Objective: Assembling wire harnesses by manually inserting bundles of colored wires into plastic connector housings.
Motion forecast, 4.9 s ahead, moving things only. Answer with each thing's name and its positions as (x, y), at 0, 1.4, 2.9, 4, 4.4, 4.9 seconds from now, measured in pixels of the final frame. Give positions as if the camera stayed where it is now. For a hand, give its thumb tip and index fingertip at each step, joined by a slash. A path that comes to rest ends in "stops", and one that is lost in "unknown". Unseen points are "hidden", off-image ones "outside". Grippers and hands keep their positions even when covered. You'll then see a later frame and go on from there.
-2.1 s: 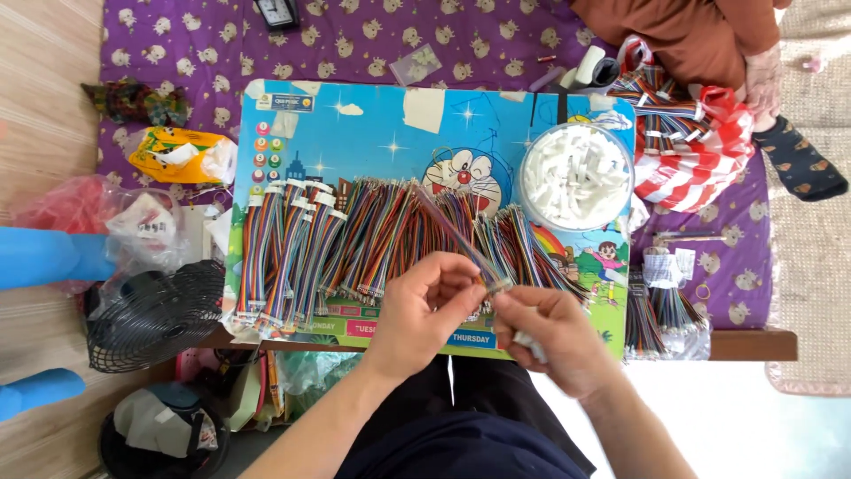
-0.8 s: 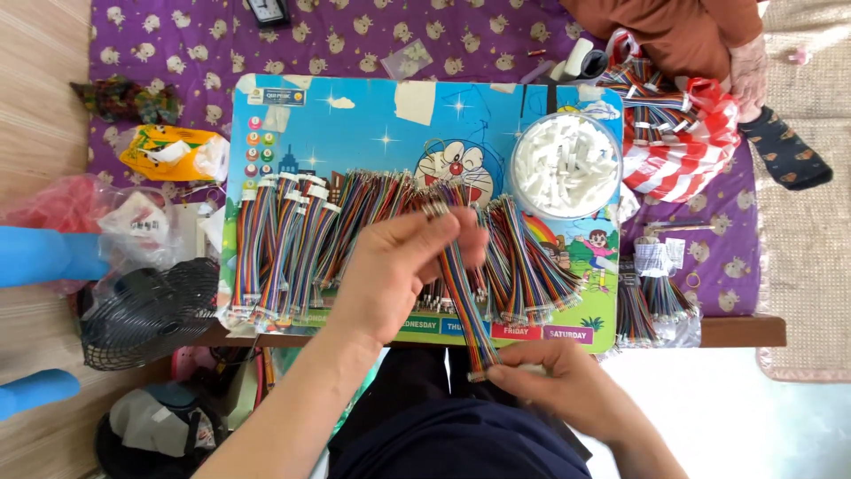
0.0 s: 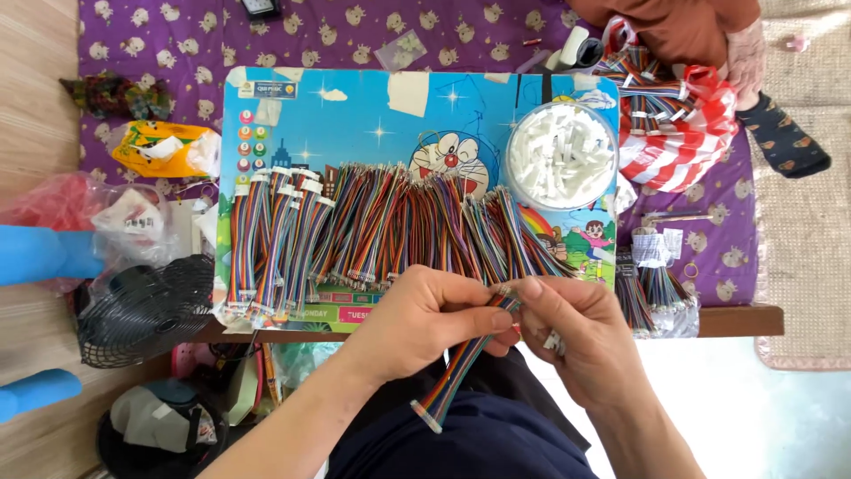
multicolored wire bundle: (463, 357) (453, 364) (400, 372) (398, 366) (398, 366) (417, 358)
handful of white connector housings: (553, 342) (546, 353) (528, 345) (546, 368) stops
left hand: (511, 322)/(491, 341) (508, 332)/(507, 339) (479, 369)/(478, 378) (473, 369)/(464, 382) (473, 367)/(465, 382) (476, 361)/(459, 372)
right hand: (526, 282)/(549, 340) (522, 293)/(523, 327) (490, 360)/(498, 343) (503, 356)/(489, 338) stops

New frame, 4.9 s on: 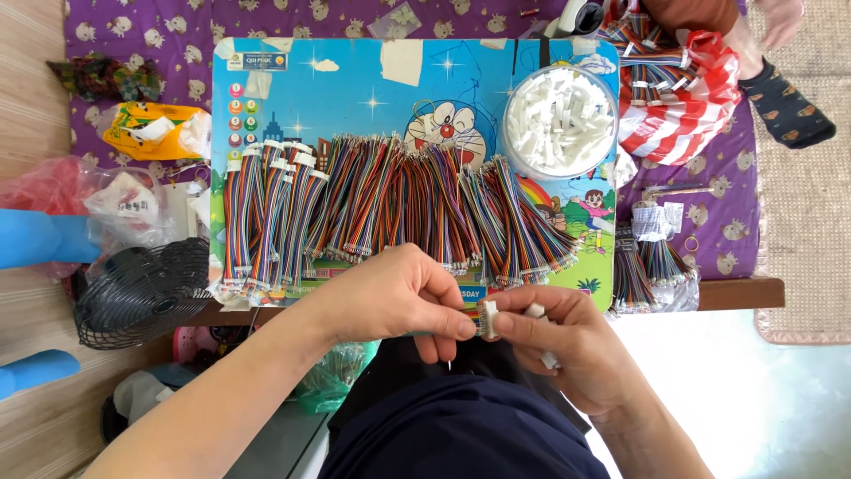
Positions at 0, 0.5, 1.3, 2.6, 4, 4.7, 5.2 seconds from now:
multicolored wire bundle: (415, 333) (458, 319) (452, 328) (439, 294) (298, 209) stops
multicolored wire bundle: hidden hidden hidden hidden (477, 214) (450, 244) (471, 316)
handful of white connector housings: (544, 339) (532, 322) (534, 344) (522, 317) (539, 341) (535, 334) (564, 322)
white connector housing: (488, 319) (480, 314) (483, 318) (475, 301) (303, 139) stops
left hand: (475, 333)/(457, 344) (471, 324)/(453, 344) (458, 309)/(450, 327) (461, 311)/(441, 319) (517, 271)/(518, 290) (436, 183)/(453, 179) (512, 283)/(513, 286)
right hand: (501, 324)/(489, 308) (483, 315)/(479, 310) (486, 320)/(480, 311) (477, 304)/(473, 295) (519, 276)/(503, 275) (483, 319)/(473, 328) (530, 243)/(509, 248)

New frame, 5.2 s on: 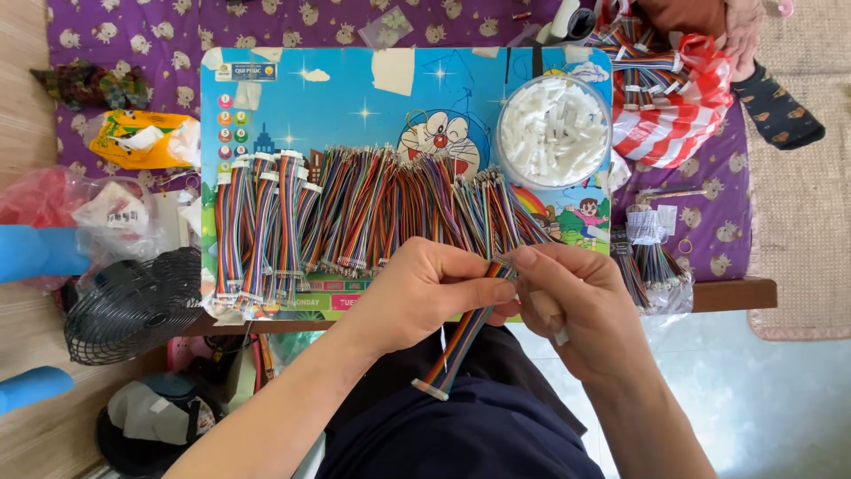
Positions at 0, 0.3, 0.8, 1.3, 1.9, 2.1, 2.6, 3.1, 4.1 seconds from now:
multicolored wire bundle: (465, 329) (460, 334) (451, 294) (475, 317) (480, 324) (404, 343) (405, 338) (414, 334) (408, 341)
handful of white connector housings: (558, 334) (550, 334) (532, 305) (524, 329) (535, 344) (548, 338) (546, 343) (546, 340) (544, 333)
white connector housing: hidden hidden hidden hidden (488, 308) (500, 316) (497, 320) (497, 318) (493, 325)
left hand: (506, 295)/(507, 298) (509, 297)/(508, 301) (487, 269)/(495, 270) (486, 325)/(490, 336) (485, 332)/(495, 331) (474, 334)/(472, 345) (475, 334)/(472, 344) (479, 331)/(468, 344) (477, 338)/(465, 353)
right hand: (524, 254)/(503, 259) (511, 251)/(484, 254) (536, 248)/(499, 243) (497, 285)/(500, 290) (500, 321)/(484, 303) (508, 316)/(494, 304) (507, 330)/(490, 307) (510, 323)/(490, 302) (503, 327)/(485, 309)

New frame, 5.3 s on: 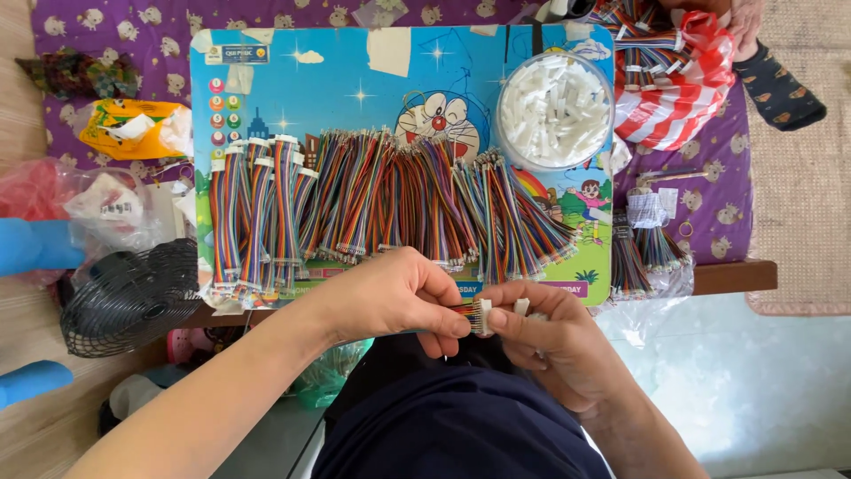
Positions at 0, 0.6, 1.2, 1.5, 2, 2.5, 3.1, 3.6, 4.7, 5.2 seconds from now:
multicolored wire bundle: (455, 314) (453, 313) (445, 308) (445, 316) (458, 311) (455, 292) (449, 289) (458, 277) (453, 297) (450, 299)
handful of white connector housings: (535, 323) (530, 317) (527, 316) (528, 315) (523, 318) (537, 311) (525, 314) (522, 314) (522, 302) (512, 301)
white connector housing: (485, 317) (479, 315) (477, 309) (478, 309) (478, 307) (494, 296) (487, 286) (485, 284) (481, 289) (474, 291)
left hand: (470, 331)/(463, 338) (471, 330)/(462, 341) (468, 317)/(460, 340) (458, 294)/(446, 325) (467, 313)/(454, 339) (473, 304)/(453, 324) (471, 296)/(449, 315) (478, 310)/(472, 305) (466, 306)/(457, 312) (463, 306)/(452, 314)
right hand: (492, 315)/(483, 302) (487, 312)/(482, 303) (482, 310)/(474, 298) (482, 309)/(475, 297) (475, 312)/(473, 304) (491, 303)/(484, 293) (488, 290)/(479, 283) (491, 286)/(482, 288) (489, 290)/(482, 289) (484, 292)/(477, 287)

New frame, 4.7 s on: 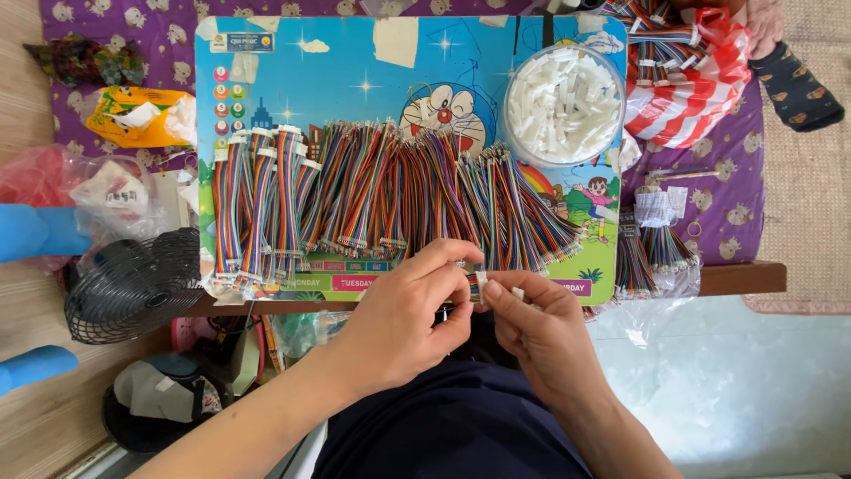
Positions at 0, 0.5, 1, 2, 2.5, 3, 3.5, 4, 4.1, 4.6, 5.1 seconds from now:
multicolored wire bundle: (452, 295) (449, 297) (297, 165) (295, 187) stops
multicolored wire bundle: hidden hidden (526, 221) (506, 212) (464, 241) (464, 321) (464, 339) (464, 337) (462, 332) (445, 342) (450, 317)
handful of white connector housings: (524, 301) (514, 299) hidden hidden (530, 334) hidden hidden hidden hidden hidden hidden
white connector housing: (481, 287) (474, 289) (315, 142) (311, 126) stops
left hand: (466, 304)/(457, 309) (463, 304)/(452, 311) (315, 163)/(312, 163) (510, 278)/(530, 291) (462, 192)/(482, 199) (519, 281)/(526, 287) (519, 305)/(518, 326) (515, 305)/(509, 322) (515, 301)/(518, 316) (518, 296)/(521, 310) (515, 289)/(516, 306)
right hand: (491, 287)/(484, 286) (485, 289)/(478, 284) (540, 264)/(537, 275) (507, 286)/(508, 307) (488, 324)/(496, 348) (525, 251)/(505, 243) (527, 262)/(504, 264) (531, 265)/(539, 304) (534, 268)/(542, 309) (521, 260)/(506, 266) (520, 261)/(502, 269)

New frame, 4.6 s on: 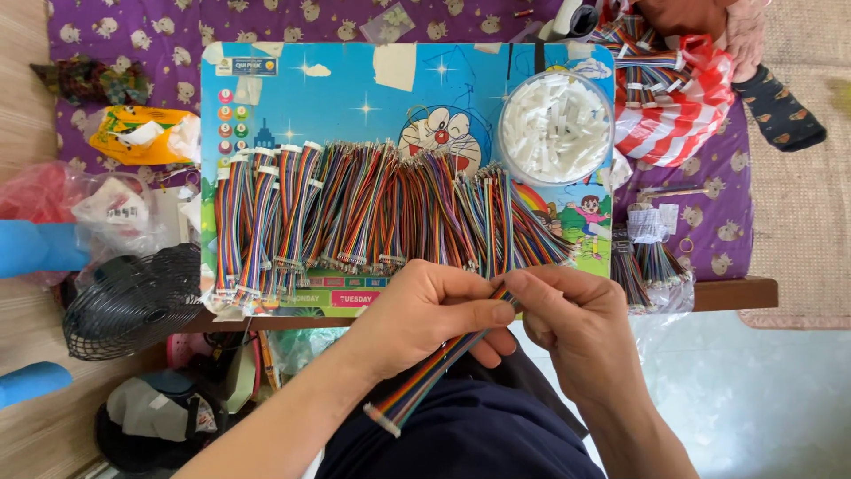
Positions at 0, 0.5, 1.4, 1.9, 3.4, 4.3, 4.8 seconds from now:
multicolored wire bundle: (441, 359) (446, 334) (474, 320) (475, 325) (463, 336) stops
handful of white connector housings: hidden hidden (526, 350) (534, 359) (546, 347) (535, 344) (535, 348)
left hand: (512, 313)/(515, 327) (509, 306)/(511, 323) (483, 327)/(488, 336) (483, 339)/(487, 348) (477, 351)/(464, 362) (478, 350)/(467, 366) (479, 347)/(461, 373)
right hand: (515, 278)/(501, 283) (514, 279)/(497, 287) (504, 304)/(476, 293) (499, 328)/(483, 318) (502, 341)/(490, 326) (484, 345)/(477, 333) (484, 346)/(485, 341)

